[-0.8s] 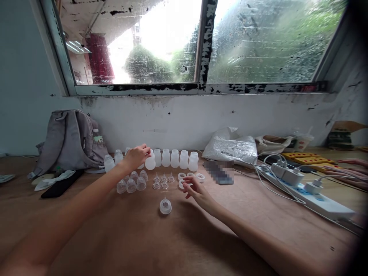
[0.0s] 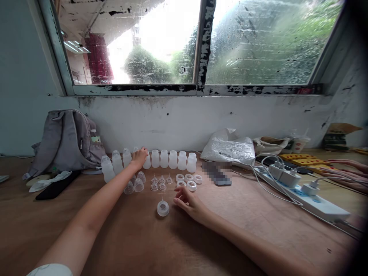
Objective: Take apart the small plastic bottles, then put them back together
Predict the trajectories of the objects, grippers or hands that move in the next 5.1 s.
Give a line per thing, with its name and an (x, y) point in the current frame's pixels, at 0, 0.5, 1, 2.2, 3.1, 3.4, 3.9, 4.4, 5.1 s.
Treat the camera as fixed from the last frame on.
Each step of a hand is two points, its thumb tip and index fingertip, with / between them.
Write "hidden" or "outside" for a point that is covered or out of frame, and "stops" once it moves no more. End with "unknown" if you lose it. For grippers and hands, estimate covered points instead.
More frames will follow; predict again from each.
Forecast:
white screw ring: (163, 209) (163, 209) (163, 209) (163, 222) (163, 221) (164, 215) (163, 210) (163, 214) (159, 209)
clear silicone nipple: (163, 205) (163, 205) (163, 205) (163, 217) (164, 212) (164, 210) (166, 206) (170, 209) (169, 185)
left hand: (148, 153)/(147, 154) (148, 153)/(147, 153) (151, 151)/(149, 150) (158, 223)/(162, 216) (159, 213)/(160, 217) (160, 211)/(164, 206) (163, 216)/(165, 202) (162, 222)/(166, 204) (158, 217)/(161, 201)
right hand: (175, 198)/(175, 193) (175, 200)/(174, 195) (175, 201)/(174, 196) (165, 223)/(165, 216) (167, 215)/(166, 217) (168, 207)/(168, 210) (167, 202)/(168, 204) (173, 208)/(170, 206) (171, 185)/(171, 184)

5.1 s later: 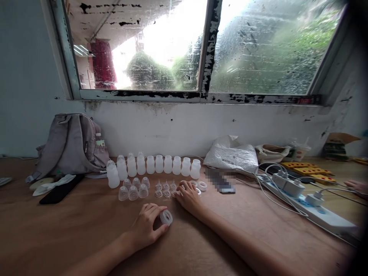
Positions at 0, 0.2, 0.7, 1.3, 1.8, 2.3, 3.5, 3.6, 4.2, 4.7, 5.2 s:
white screw ring: (166, 218) (166, 218) (166, 217) (197, 187) (204, 192) stops
frosted plastic bottle body: (141, 166) (141, 166) (141, 166) (141, 166) (141, 166) (141, 166) (172, 192) (180, 208) (180, 219) (182, 219) (192, 217)
clear dome cap: (140, 156) (140, 156) (140, 156) (140, 156) (140, 156) (140, 156) (151, 186) (156, 202) (156, 218) (154, 218) (150, 212)
white screw ring: (141, 159) (141, 159) (141, 159) (141, 159) (141, 159) (141, 159) (158, 187) (164, 203) (164, 218) (163, 218) (174, 216)
left hand: (166, 226)/(168, 209) (165, 226)/(168, 209) (163, 224)/(166, 208) (162, 222)/(167, 206) (161, 222)/(167, 208) (162, 224)/(167, 210) (154, 185)/(149, 182) (160, 202)/(154, 198) (161, 221)/(158, 216) (157, 224)/(154, 216) (150, 216)/(148, 208)
right hand: (177, 193)/(176, 191) (177, 192)/(176, 190) (171, 214)/(166, 211) (196, 191)/(196, 193) (206, 192)/(207, 195) (206, 195)/(205, 193) (187, 212)/(186, 191) (185, 221)/(184, 194) (182, 229)/(176, 210) (182, 228)/(177, 211) (187, 208)/(189, 212)

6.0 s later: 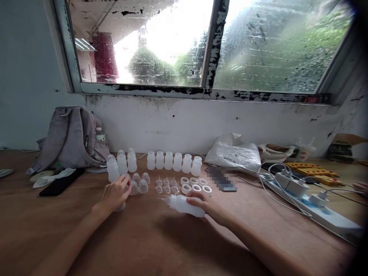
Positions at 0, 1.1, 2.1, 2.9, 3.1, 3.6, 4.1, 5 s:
frosted plastic bottle body: (190, 205) (181, 234) (174, 211) (178, 206) (178, 206) (180, 202) (181, 199) (172, 177)
white screw ring: (173, 202) (160, 234) (156, 214) (160, 204) (161, 205) (157, 209) (174, 218) (174, 218)
clear silicone nipple: (166, 200) hidden hidden (155, 204) (156, 204) (155, 208) (174, 215) (174, 215)
left hand: (130, 186)/(129, 187) (165, 251)/(160, 233) (160, 211)/(156, 224) (154, 202)/(154, 205) (153, 202)/(149, 210) (153, 204)/(150, 207) (157, 216)/(153, 219) (164, 166)/(162, 168)
right hand: (187, 198)/(187, 202) (176, 222)/(176, 224) (185, 205)/(176, 199) (185, 202)/(182, 197) (185, 202)/(182, 197) (188, 198)/(184, 194) (190, 192)/(185, 192) (177, 184)/(177, 176)

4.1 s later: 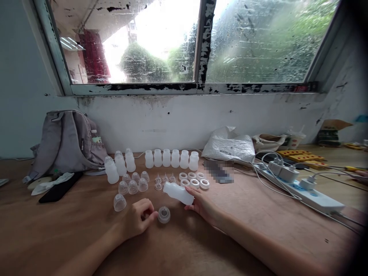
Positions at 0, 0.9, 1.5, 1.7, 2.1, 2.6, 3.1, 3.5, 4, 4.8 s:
frosted plastic bottle body: (179, 194) (169, 174) (141, 160) stops
white screw ring: (164, 215) (164, 215) (164, 215) (176, 213) (175, 215) (175, 214) (167, 208) (154, 203) (145, 193) (150, 195)
clear silicone nipple: (164, 212) (164, 212) (164, 212) (177, 210) (177, 211) (177, 210) (170, 206) (158, 199) (159, 191) (159, 192)
left hand: (157, 213)/(153, 216) (161, 164)/(159, 166) (143, 151)/(141, 152) (142, 153)/(140, 155) (142, 155)/(141, 156) (144, 154)/(141, 152) (166, 220)/(166, 205) (156, 208)/(157, 201) (148, 194)/(144, 188) (150, 196)/(148, 189)
right hand: (188, 187)/(183, 188) (175, 181)/(174, 173) (178, 207)/(174, 202) (176, 219)/(171, 209) (175, 221)/(171, 212) (175, 219)/(172, 211) (174, 211)/(169, 206) (164, 202)/(159, 198) (161, 195)/(159, 189) (159, 202)/(154, 195)

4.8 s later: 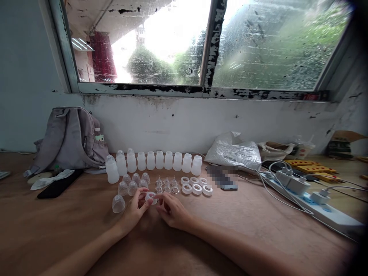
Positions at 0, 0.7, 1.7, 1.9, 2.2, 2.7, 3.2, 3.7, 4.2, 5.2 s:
white screw ring: (151, 199) (187, 199) stops
frosted plastic bottle body: (132, 163) (132, 163) (133, 163) (134, 154) (171, 190) (182, 220) (186, 233) (181, 226) (184, 231) (191, 234)
clear dome cap: (131, 152) (131, 152) (131, 151) (131, 142) (148, 190) (154, 218) (155, 234) (154, 225) (154, 231) (157, 237)
white screw ring with clear nipple: (131, 156) (131, 156) (132, 155) (132, 146) (155, 190) (162, 219) (164, 233) (161, 225) (162, 230) (168, 237)
left hand: (151, 199)/(149, 191) (154, 203)/(156, 199) (136, 150)/(131, 150) (136, 142)/(132, 140) (152, 193)/(148, 185) (159, 230)/(157, 211) (160, 246)/(159, 228) (160, 239)/(161, 215) (160, 245)/(161, 223) (165, 255)/(163, 232)
right hand: (160, 206)/(155, 198) (190, 202)/(188, 201) (192, 201)/(189, 198) (193, 199)/(190, 199) (187, 211)/(187, 191) (184, 231)/(176, 211) (191, 244)/(179, 223) (181, 238)/(175, 218) (185, 240)/(179, 225) (187, 225)/(183, 226)

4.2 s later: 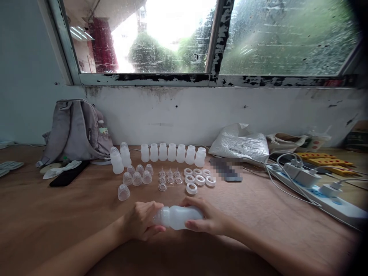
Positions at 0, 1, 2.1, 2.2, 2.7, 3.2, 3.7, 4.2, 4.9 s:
frosted plastic bottle body: (186, 219) (193, 221) (192, 206) (193, 206) (193, 207) (191, 208) (180, 219) (177, 222) (172, 207)
clear dome cap: (157, 217) (159, 223) (138, 187) (138, 187) (134, 189) stops
white screw ring with clear nipple: (164, 217) (170, 223) (172, 200) (172, 200) (172, 202) (171, 202) (161, 217) (158, 221) (153, 210)
left hand: (163, 230)/(164, 210) (167, 239)/(165, 218) (142, 192)/(136, 186) (142, 192)/(138, 185) (139, 190)/(140, 183) (146, 197)/(150, 187) (162, 222)/(165, 211) (159, 222)/(157, 218) (154, 214)/(153, 212)
right hand: (187, 226)/(181, 212) (189, 213)/(185, 214) (190, 195)/(187, 199) (190, 195)/(188, 199) (189, 197)/(188, 200) (188, 198)/(185, 199) (183, 231)/(177, 211) (181, 237)/(174, 214) (183, 206)/(177, 199)

